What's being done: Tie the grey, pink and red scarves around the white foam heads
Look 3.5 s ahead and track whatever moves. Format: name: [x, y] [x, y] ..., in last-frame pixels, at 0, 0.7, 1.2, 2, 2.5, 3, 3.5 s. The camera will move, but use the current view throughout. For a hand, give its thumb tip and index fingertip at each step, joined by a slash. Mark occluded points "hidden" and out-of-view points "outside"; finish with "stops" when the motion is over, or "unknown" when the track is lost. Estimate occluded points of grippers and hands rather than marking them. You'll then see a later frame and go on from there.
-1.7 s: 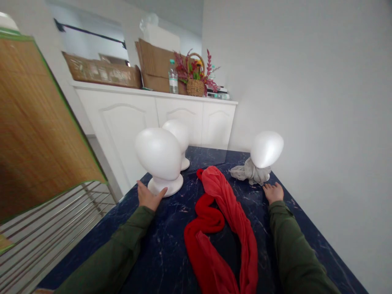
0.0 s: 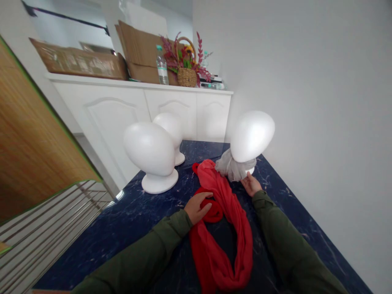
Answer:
white foam head: [251, 140] [246, 152] [264, 162] [264, 164] [247, 163] [230, 169] [137, 179]
grey scarf: [232, 167] [204, 175] [220, 176] [231, 202] [225, 215] [218, 209] [218, 209]
left hand: [210, 204]/[213, 194] [190, 173]/[190, 168] [197, 155]/[200, 154] [212, 174]/[211, 162] [224, 224]/[221, 233] [227, 205]/[220, 177] [150, 217]/[149, 202]
right hand: [246, 172]/[244, 173] [246, 188]/[242, 188] [261, 197]/[253, 193] [262, 199]/[254, 196] [255, 200]/[250, 198] [237, 207]/[234, 204] [240, 213]/[234, 218]

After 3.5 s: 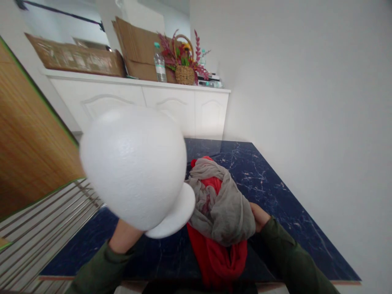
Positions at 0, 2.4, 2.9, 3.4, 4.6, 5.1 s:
white foam head: [138, 171] [104, 188] [104, 188] [104, 188] hidden [188, 160]
grey scarf: [225, 206] [225, 206] [225, 206] [225, 206] [176, 209] [176, 238]
pink scarf: [224, 257] [224, 257] [224, 257] [224, 257] [184, 259] [187, 259]
red scarf: [195, 243] [195, 243] [195, 243] [195, 243] [154, 257] [157, 257]
left hand: [151, 209]/[150, 195] [246, 278]/[261, 253] [249, 287]/[261, 253] [168, 244]/[177, 238] unknown

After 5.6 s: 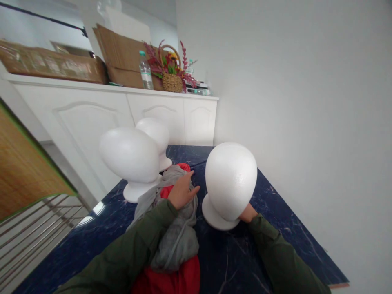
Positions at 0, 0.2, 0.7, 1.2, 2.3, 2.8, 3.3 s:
grey scarf: [175, 229] [175, 222] [166, 220] [167, 259] [194, 223] [212, 231] [207, 211]
left hand: [197, 187]/[194, 173] [177, 183]/[178, 170] [169, 162]/[172, 160] [170, 235]/[175, 229] [168, 173]/[175, 190] [176, 256]/[193, 232] [154, 172]/[159, 197]
right hand: [229, 202]/[223, 197] [228, 206]/[223, 199] [245, 218]/[257, 195] [171, 240]/[173, 210] [245, 192]/[234, 183] [246, 186]/[228, 190] [242, 201]/[226, 196]

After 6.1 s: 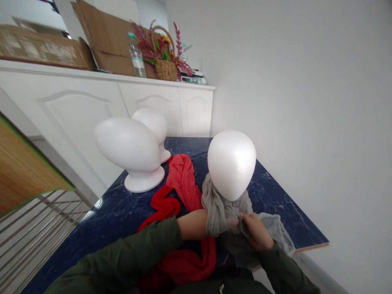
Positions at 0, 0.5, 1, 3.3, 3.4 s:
grey scarf: [230, 217] [224, 219] [223, 212] hidden hidden
pink scarf: [191, 198] [191, 198] [191, 198] [198, 207] [198, 208]
left hand: [221, 227]/[238, 222] [227, 219]/[238, 209] [227, 228]/[232, 214] [197, 186]/[196, 183] [197, 187]/[187, 177]
right hand: [238, 211]/[230, 209] [225, 212]/[222, 202] [216, 224]/[216, 223] unknown

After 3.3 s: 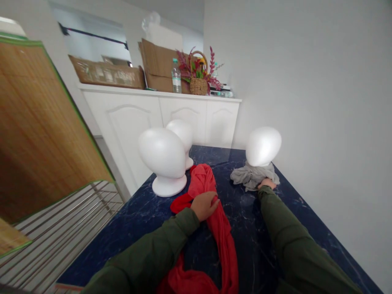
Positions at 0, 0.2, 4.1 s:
pink scarf: [217, 225] [217, 225] [231, 293]
left hand: [218, 201]/[217, 197] [218, 201]/[208, 188] [210, 280]/[221, 256]

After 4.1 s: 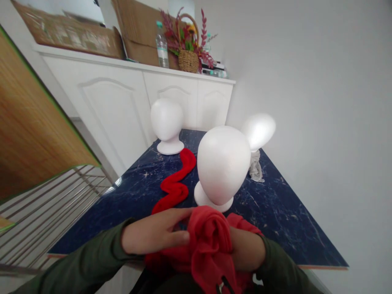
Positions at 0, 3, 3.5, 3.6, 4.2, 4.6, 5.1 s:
pink scarf: [211, 245] [199, 214] [204, 220] [203, 216] [211, 216] [207, 211] [207, 207]
right hand: [206, 260]/[189, 241] [219, 210]/[224, 213] [213, 227]/[217, 222] [203, 237]/[211, 218] [227, 216]/[227, 215] [226, 211]/[229, 199] [226, 207]/[224, 208]

